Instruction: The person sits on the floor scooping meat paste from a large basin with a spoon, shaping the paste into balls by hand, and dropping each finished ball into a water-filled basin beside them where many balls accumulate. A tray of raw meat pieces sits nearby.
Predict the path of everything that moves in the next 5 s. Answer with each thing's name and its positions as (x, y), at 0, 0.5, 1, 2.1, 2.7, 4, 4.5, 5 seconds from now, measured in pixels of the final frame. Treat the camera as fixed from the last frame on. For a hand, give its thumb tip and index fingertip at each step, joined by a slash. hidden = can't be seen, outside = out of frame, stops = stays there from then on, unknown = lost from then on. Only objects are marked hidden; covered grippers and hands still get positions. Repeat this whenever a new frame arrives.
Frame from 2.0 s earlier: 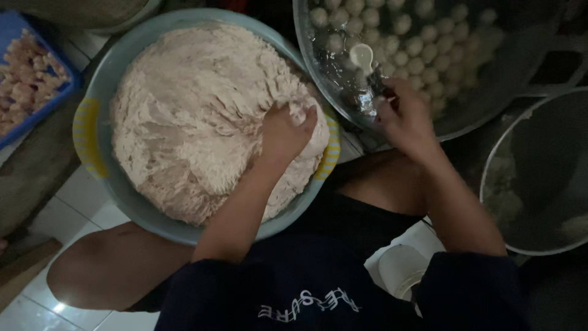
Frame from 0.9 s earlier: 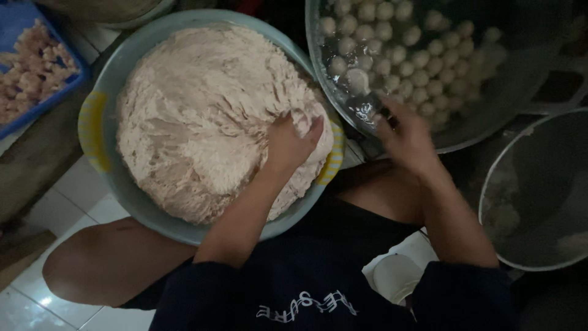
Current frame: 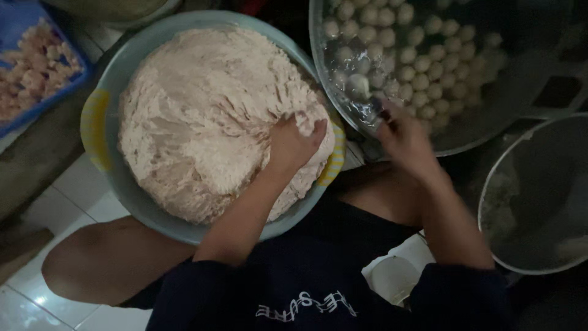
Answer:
white spoon with black handle: (369, 98) (319, 138) (364, 101) (378, 91) (335, 122) (372, 92) (379, 95) (335, 128)
left hand: (324, 119)/(313, 117) (308, 132)/(296, 127) (302, 115)/(287, 118) (324, 115)/(315, 103) (322, 122)/(308, 116) (330, 141)/(297, 138) (326, 117)/(319, 110) (329, 123)/(312, 114)
right hand: (382, 126)/(380, 100) (332, 157)/(324, 143) (376, 122)/(377, 100) (385, 112)/(387, 92) (353, 146)/(342, 120) (376, 115)/(382, 89) (385, 121)/(389, 100) (354, 145)/(345, 125)

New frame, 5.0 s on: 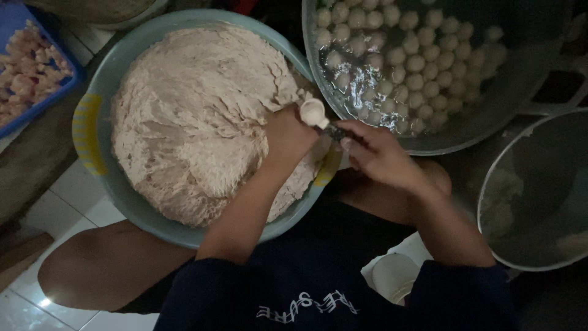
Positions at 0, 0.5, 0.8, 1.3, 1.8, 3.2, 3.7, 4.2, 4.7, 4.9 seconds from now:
white spoon with black handle: (327, 127) (343, 110) (321, 129) (357, 102) (312, 140) (317, 132) (352, 102) (331, 123) (361, 98) (328, 128)
left hand: (321, 122)/(305, 113) (318, 118)/(308, 112) (314, 119)/(301, 114) (317, 126)/(306, 124) (298, 143)/(269, 136) (307, 124)/(295, 116) (316, 116)/(304, 117) (317, 121)/(304, 109) stops
right hand: (346, 144)/(338, 124) (361, 132)/(355, 106) (340, 152)/(328, 125) (366, 128)/(364, 104) (330, 154)/(320, 133) (339, 153)/(326, 131) (364, 126)/(359, 103) (350, 144)/(339, 122) (371, 127)/(368, 105) (345, 151)/(338, 125)

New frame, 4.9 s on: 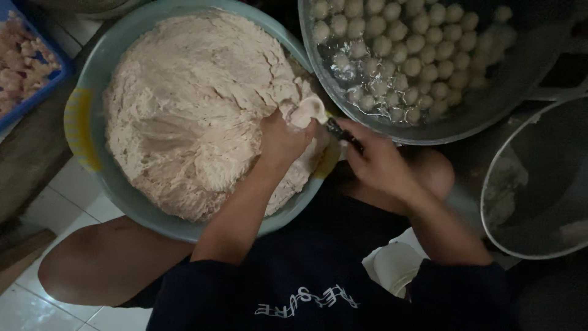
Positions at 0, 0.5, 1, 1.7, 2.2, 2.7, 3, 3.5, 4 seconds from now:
white spoon with black handle: (328, 122) (362, 83) (327, 120) (366, 79) (339, 109) (343, 96) (374, 73) (328, 123) (363, 91)
left hand: (313, 117)/(305, 104) (322, 122)/(299, 104) (315, 117)/(303, 104) (319, 121)/(287, 107) (318, 109)/(310, 97) (319, 110)/(304, 104) (322, 107)/(309, 104) (321, 117)/(304, 107) (319, 113)/(310, 104)
right hand: (346, 146)/(338, 118) (372, 110)/(369, 82) (343, 144)/(335, 113) (373, 103)/(379, 76) (359, 130)/(353, 112) (361, 121)/(354, 97) (383, 101)/(381, 77) (349, 146)/(336, 122) (372, 120)/(371, 95)

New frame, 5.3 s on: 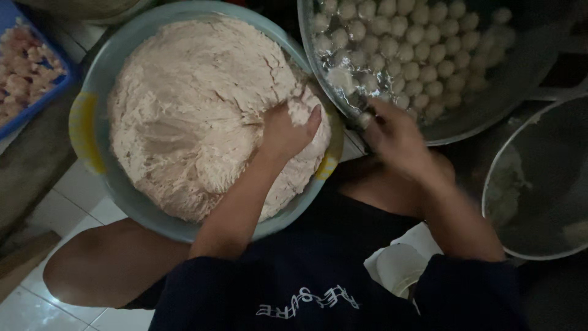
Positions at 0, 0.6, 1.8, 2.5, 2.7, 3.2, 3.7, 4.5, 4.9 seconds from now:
white spoon with black handle: (353, 97) (321, 132) (351, 94) (332, 115) (370, 79) (332, 111) (335, 103) (388, 79) (336, 115)
left hand: (317, 109)/(310, 106) (304, 122)/(294, 114) (310, 110)/(305, 101) (292, 97)/(278, 87) (309, 120)/(298, 109) (316, 111)/(303, 99) (307, 118)/(286, 108) (315, 109)/(302, 96) (320, 110)/(306, 94)
right hand: (364, 120)/(363, 99) (341, 149)/(328, 128) (367, 118)/(366, 98) (347, 137)/(333, 106) (382, 103)/(378, 75) (351, 132)/(343, 106) (356, 127)/(348, 102) (395, 108)/(403, 86) (355, 139)/(348, 117)

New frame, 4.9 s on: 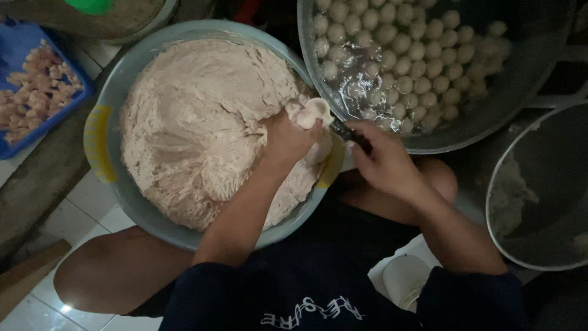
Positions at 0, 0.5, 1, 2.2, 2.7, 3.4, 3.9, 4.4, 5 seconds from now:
white spoon with black handle: (333, 123) (358, 94) (326, 117) (325, 127) (364, 87) (328, 131) (354, 108) (333, 124) (320, 134)
left hand: (318, 120)/(305, 104) (324, 117)/(298, 105) (316, 114)/(310, 101) (317, 122)/(299, 116) (320, 126)/(303, 118) (319, 130)/(305, 123) (320, 131)/(309, 120) (320, 132)/(312, 122) (310, 127)/(301, 115)
right hand: (352, 147)/(345, 125) (368, 110)/(368, 90) (342, 138)/(337, 113) (341, 146)/(333, 128) (369, 108)/(376, 84) (350, 154)/(339, 132) (367, 131)/(363, 106) (357, 152)/(346, 123) (335, 155)/(325, 130)

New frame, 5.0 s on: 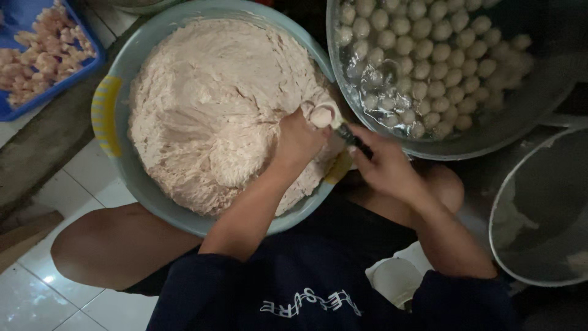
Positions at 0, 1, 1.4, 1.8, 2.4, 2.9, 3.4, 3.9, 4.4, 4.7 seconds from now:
white spoon with black handle: (340, 129) (397, 99) (358, 110) (341, 118) (390, 79) (326, 140) (387, 93) (382, 105) (382, 104) (351, 116)
left hand: (329, 120)/(320, 108) (309, 66)/(277, 47) (337, 108)/(328, 101) (334, 108)/(321, 100) (334, 107)/(325, 96) (319, 108)/(312, 113) (325, 134)/(315, 112) (339, 124)/(306, 87) (336, 107)/(323, 100) (337, 112)/(328, 103)
right hand: (353, 151)/(346, 125) (402, 117)/(405, 96) (374, 134)/(374, 113) (359, 143)/(351, 121) (394, 107)/(398, 80) (350, 161)/(333, 133) (395, 112)/(399, 90) (388, 122)/(392, 103) (395, 130)/(399, 110) (366, 141)/(364, 110)

